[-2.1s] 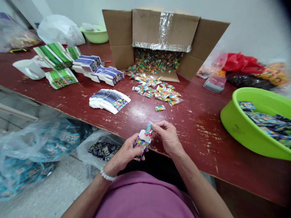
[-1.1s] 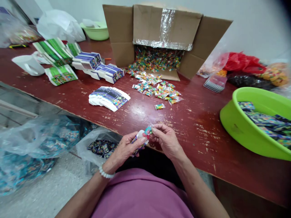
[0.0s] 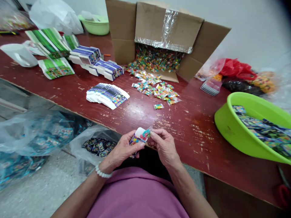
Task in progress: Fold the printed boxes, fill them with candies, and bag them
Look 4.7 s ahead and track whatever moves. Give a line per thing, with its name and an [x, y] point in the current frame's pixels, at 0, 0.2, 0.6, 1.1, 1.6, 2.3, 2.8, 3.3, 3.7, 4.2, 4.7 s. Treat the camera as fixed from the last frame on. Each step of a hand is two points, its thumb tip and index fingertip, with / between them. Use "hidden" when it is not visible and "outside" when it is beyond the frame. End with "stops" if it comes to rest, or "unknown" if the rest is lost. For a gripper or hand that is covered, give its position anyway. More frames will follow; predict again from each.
purple printed candy box: [137, 140] [137, 141] [132, 145] [130, 148] [129, 147] hidden hidden hidden hidden hidden hidden
purple printed candy box: [119, 98] [119, 98] [119, 98] [119, 98] [119, 98] [118, 99] [121, 117] [128, 137] [130, 132] [133, 139] [131, 142]
left hand: [147, 144]/[146, 138] [145, 147]/[145, 139] [133, 131]/[141, 139] [132, 127]/[143, 134] [132, 128]/[142, 129] [88, 131]/[89, 127] [95, 122]/[98, 119] [136, 143]/[139, 143] [139, 135]/[137, 132] [134, 135]/[132, 128] [131, 132]/[130, 128]
right hand: [151, 133]/[152, 134] [149, 133]/[149, 135] [143, 135]/[144, 128] [136, 139]/[132, 139] [135, 140]/[132, 140] [120, 100]/[126, 95] [128, 105]/[130, 106] [137, 122]/[135, 119] [138, 126]/[136, 128] [138, 127]/[137, 129] [136, 129]/[135, 131]

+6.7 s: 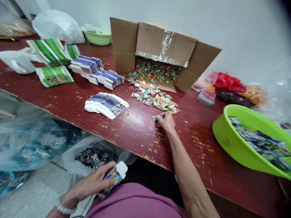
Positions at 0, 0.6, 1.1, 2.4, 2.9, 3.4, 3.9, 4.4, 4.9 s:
purple printed candy box: [112, 179] [130, 156] [128, 158] [129, 163] hidden hidden hidden hidden hidden
purple printed candy box: hidden hidden hidden [118, 109] [118, 109] [119, 108] [121, 114] [129, 148] [133, 142]
green and orange wrapped candy: [157, 117] [136, 146] hidden hidden hidden hidden hidden hidden hidden
left hand: [115, 181]/[119, 172] [134, 159]/[135, 149] [126, 141]/[137, 144] [132, 146]/[138, 140] [121, 118]/[115, 109] [115, 113]/[111, 107] [119, 118]/[115, 117] [140, 152]/[140, 150] [143, 148]/[140, 144]
right hand: [156, 116]/[159, 116] [138, 143]/[139, 142] [141, 145]/[136, 142] [128, 166]/[131, 153] unknown

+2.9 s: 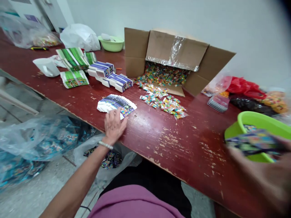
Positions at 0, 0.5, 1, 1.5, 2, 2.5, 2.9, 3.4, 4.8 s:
purple printed candy box: [126, 110] [128, 109] [129, 115] [137, 147] [140, 142] [141, 153] [138, 158] [139, 156] [134, 176]
left hand: [129, 119]/[124, 110] [124, 113]/[121, 108] [127, 119]/[123, 117] [147, 152]/[146, 151] [150, 149]/[147, 145] [144, 147]/[142, 141] [142, 144]/[139, 139] [139, 140]/[147, 150] [138, 171]/[136, 166]

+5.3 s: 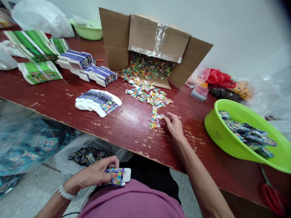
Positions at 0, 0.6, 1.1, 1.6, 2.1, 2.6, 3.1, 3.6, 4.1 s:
purple printed candy box: [116, 176] [122, 167] [135, 157] [134, 157] [128, 161] [127, 164] [129, 163] [126, 157] [124, 162]
orange, green and red wrapped candy: [161, 117] [163, 121] [145, 145] [141, 149] hidden hidden hidden hidden hidden
left hand: [117, 178]/[117, 173] [127, 173]/[129, 163] [143, 160]/[144, 152] [140, 158]/[142, 151] [133, 147]/[136, 150] [132, 144]/[139, 147] [133, 144]/[140, 150] [123, 139]/[133, 138] [123, 140]/[135, 140]
right hand: [164, 118]/[165, 114] [167, 119]/[168, 121] [150, 142]/[152, 143] [146, 149]/[146, 152] [138, 150]/[136, 149] [136, 157]/[134, 159] [133, 153]/[133, 154] [134, 147]/[135, 145] [131, 153]/[128, 151]

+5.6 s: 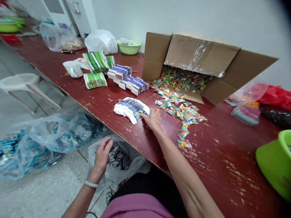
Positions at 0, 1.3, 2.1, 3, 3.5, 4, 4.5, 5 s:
purple printed candy box: [141, 114] [161, 175] [161, 161] [158, 169] [161, 168] [158, 171] [144, 187] [149, 176]
yellow and red wrapped candy: [185, 144] [185, 144] [185, 144] [185, 144] [185, 144] [185, 144] [184, 144] [167, 167]
left hand: [112, 141]/[111, 138] [167, 174]/[172, 173] [163, 163]/[156, 147] [160, 156]/[161, 156] [161, 151]/[167, 167] [162, 156]/[165, 155] [147, 189]/[148, 175] [151, 180]/[155, 172]
right hand: [142, 114]/[149, 111] [171, 153]/[168, 150] [167, 152]/[170, 144] [168, 156]/[165, 156] [168, 154]/[167, 157] [165, 162]/[162, 164] [184, 143]/[187, 143] [172, 163]/[170, 161]

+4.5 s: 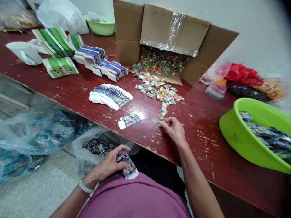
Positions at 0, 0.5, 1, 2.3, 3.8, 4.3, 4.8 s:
purple printed candy box: [126, 165] [128, 154] [131, 153] [130, 156] hidden hidden hidden
purple printed candy box: [131, 119] [131, 119] [131, 119] [131, 119] [131, 148] [131, 144] [135, 140]
yellow and red wrapped candy: [162, 123] [142, 144] [138, 144] hidden hidden hidden hidden
left hand: [129, 166]/[131, 155] [130, 158]/[135, 150] [129, 137]/[140, 146] [131, 134]/[142, 142] [138, 150]/[142, 149] [143, 144]/[140, 144] [138, 141]/[134, 127]
right hand: [162, 122]/[165, 122] [147, 139]/[146, 138] [144, 139]/[143, 139] [135, 144]/[133, 147] [137, 130]/[134, 129] [136, 137]/[135, 137] [141, 131]/[141, 130]

